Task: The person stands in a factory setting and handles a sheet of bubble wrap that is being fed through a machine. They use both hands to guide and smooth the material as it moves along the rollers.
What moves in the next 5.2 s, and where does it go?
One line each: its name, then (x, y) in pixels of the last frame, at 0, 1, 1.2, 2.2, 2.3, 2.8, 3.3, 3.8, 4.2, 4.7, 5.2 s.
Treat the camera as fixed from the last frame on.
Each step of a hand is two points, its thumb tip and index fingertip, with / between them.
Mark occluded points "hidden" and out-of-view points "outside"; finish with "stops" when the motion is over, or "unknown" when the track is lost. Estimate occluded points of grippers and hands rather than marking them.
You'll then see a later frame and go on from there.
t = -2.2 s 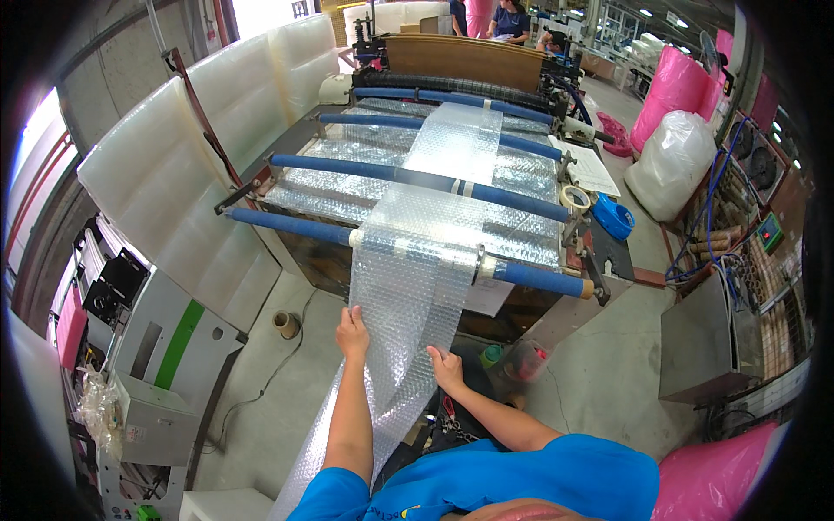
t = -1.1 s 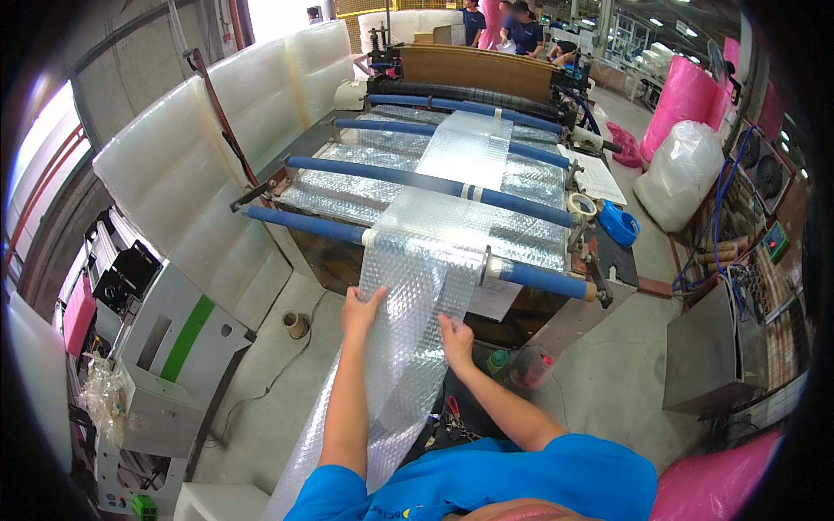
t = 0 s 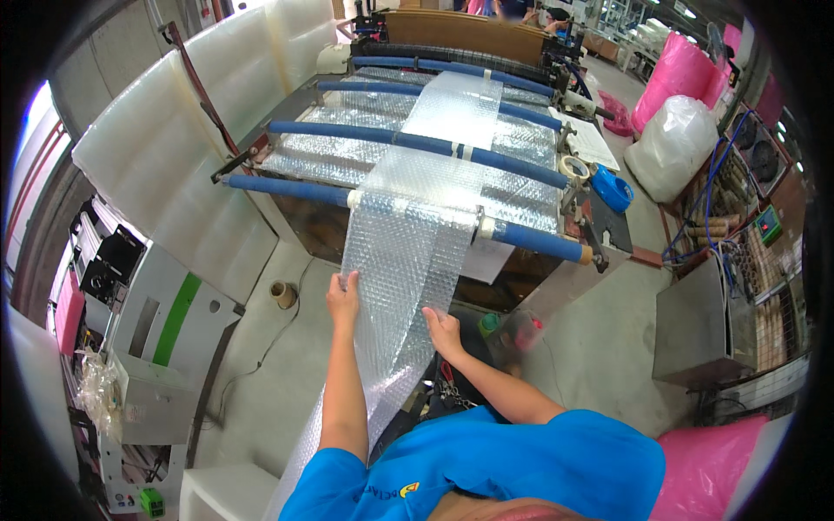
long clear bubble wrap sheet: (401, 268) (403, 252) (402, 253) (391, 261) (391, 262) (399, 255) (395, 258) (406, 270) (403, 255) (401, 245) (397, 259)
left hand: (355, 272)/(347, 282) (355, 272)/(349, 284) (355, 278)/(348, 288) (333, 277)/(323, 284) (330, 277)/(323, 285) (345, 282)/(339, 294) (340, 279)/(337, 291) (351, 277)/(347, 291) (349, 287)/(349, 299) (352, 215)/(349, 230) (343, 295)/(328, 299)
right hand: (425, 310)/(428, 323) (426, 309)/(428, 320) (425, 314)/(427, 324) (413, 322)/(415, 341) (418, 321)/(416, 342) (423, 318)/(424, 331) (421, 317)/(423, 327) (427, 315)/(428, 324) (425, 327)/(425, 328) (436, 255)/(437, 262) (415, 330)/(419, 346)

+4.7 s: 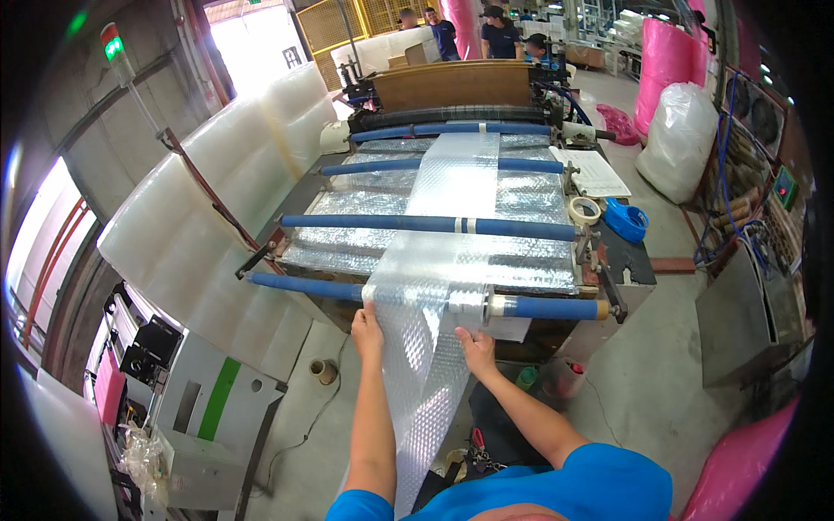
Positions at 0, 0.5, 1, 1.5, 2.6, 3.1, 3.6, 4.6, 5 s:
long clear bubble wrap sheet: (424, 326) (420, 341) (427, 348) (426, 341) (426, 331) (421, 335) (413, 344) (427, 342) (426, 337)
left hand: (372, 304)/(373, 317) (372, 381)/(360, 384) (372, 377)/(372, 387) (387, 379)/(373, 389) (385, 373)/(379, 381) (387, 315)/(372, 327) (348, 362)/(349, 370) (374, 363)/(376, 374) (384, 363)/(378, 376)
right hand: (457, 332)/(461, 336) (446, 404)/(453, 418) (456, 395)/(463, 409) (456, 397)/(464, 408) (455, 394)/(459, 397) (456, 341)/(461, 356) (442, 414)/(448, 432) (456, 391)/(463, 401) (458, 388)/(465, 396)

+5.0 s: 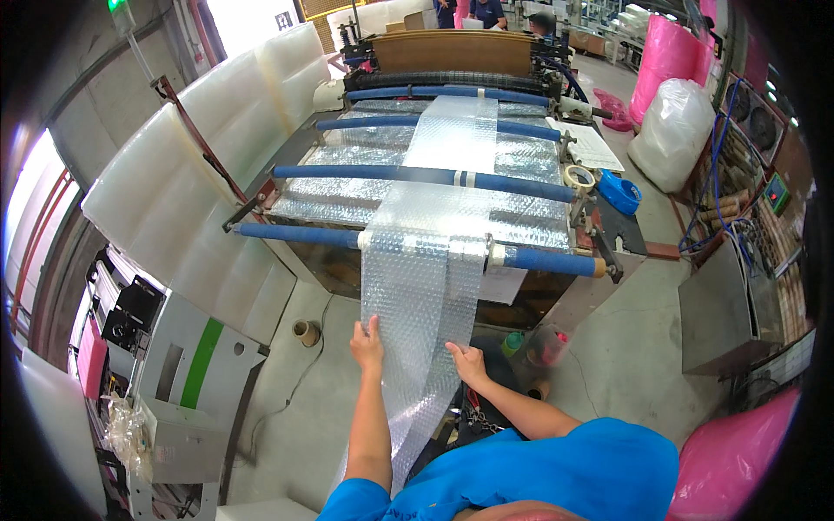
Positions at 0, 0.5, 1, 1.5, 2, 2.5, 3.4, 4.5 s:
left hand: (375, 317)/(368, 332) (374, 323)/(370, 336) (370, 252)/(361, 261) (362, 321)/(345, 323) (372, 328)/(355, 329) (396, 331)/(367, 324) (400, 328)/(374, 316) (357, 339)/(345, 337)
right hand: (449, 345)/(455, 354) (448, 351)/(453, 355) (454, 283)/(458, 293) (442, 357)/(446, 372) (445, 360)/(449, 377) (448, 347)/(455, 360) (446, 346)/(450, 348) (436, 382)/(436, 390)

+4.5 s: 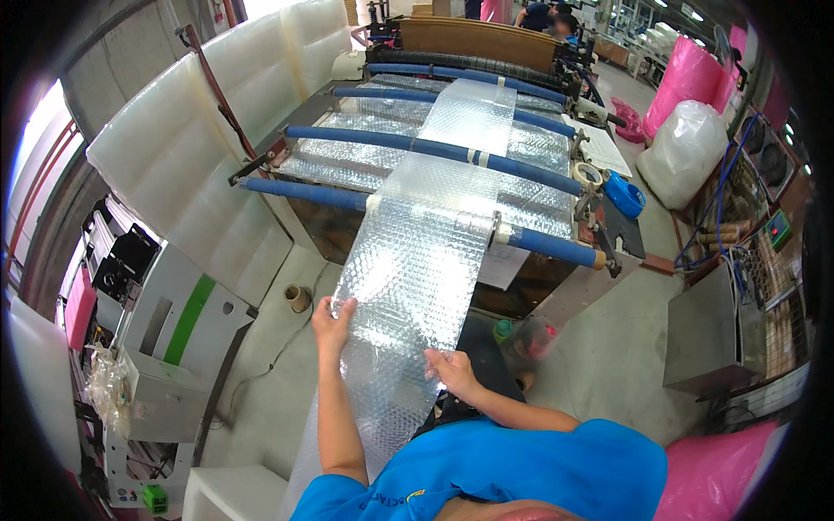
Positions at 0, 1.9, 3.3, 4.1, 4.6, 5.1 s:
left hand: (353, 301)/(341, 299) (372, 299)/(367, 304) (366, 290)/(358, 300) (383, 298)/(366, 301) (381, 297)/(363, 299) (384, 283)/(370, 283)
right hand: (427, 353)/(426, 362) (440, 320)/(443, 330) (442, 313)/(442, 324) (443, 314)/(441, 321) (442, 313)/(442, 322) (447, 303)/(449, 317)

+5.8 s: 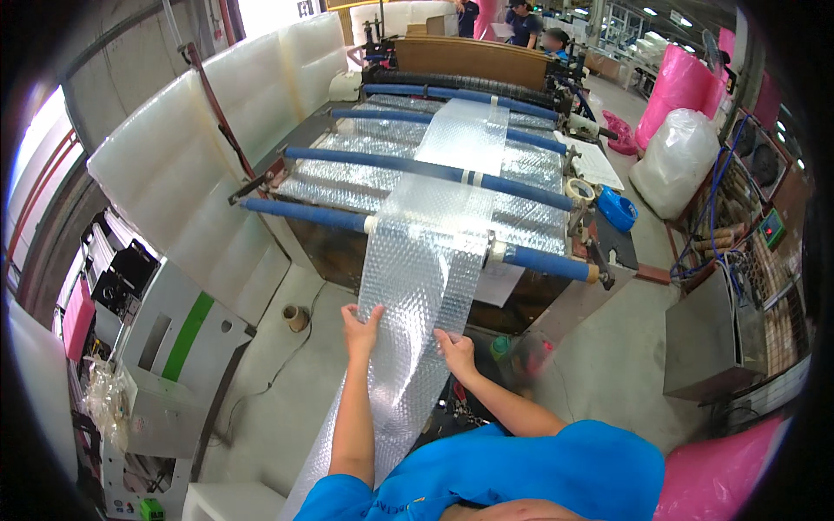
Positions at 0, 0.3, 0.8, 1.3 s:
long clear bubble wrap sheet: (416, 289) (399, 296) (414, 287) (415, 287)
left hand: (380, 305)/(359, 307) (337, 296)/(335, 307) (362, 302)/(361, 314) (362, 304)/(361, 314)
right hand: (437, 333)/(439, 345) (431, 341)/(431, 360) (438, 332)/(441, 345) (438, 334)/(437, 342)

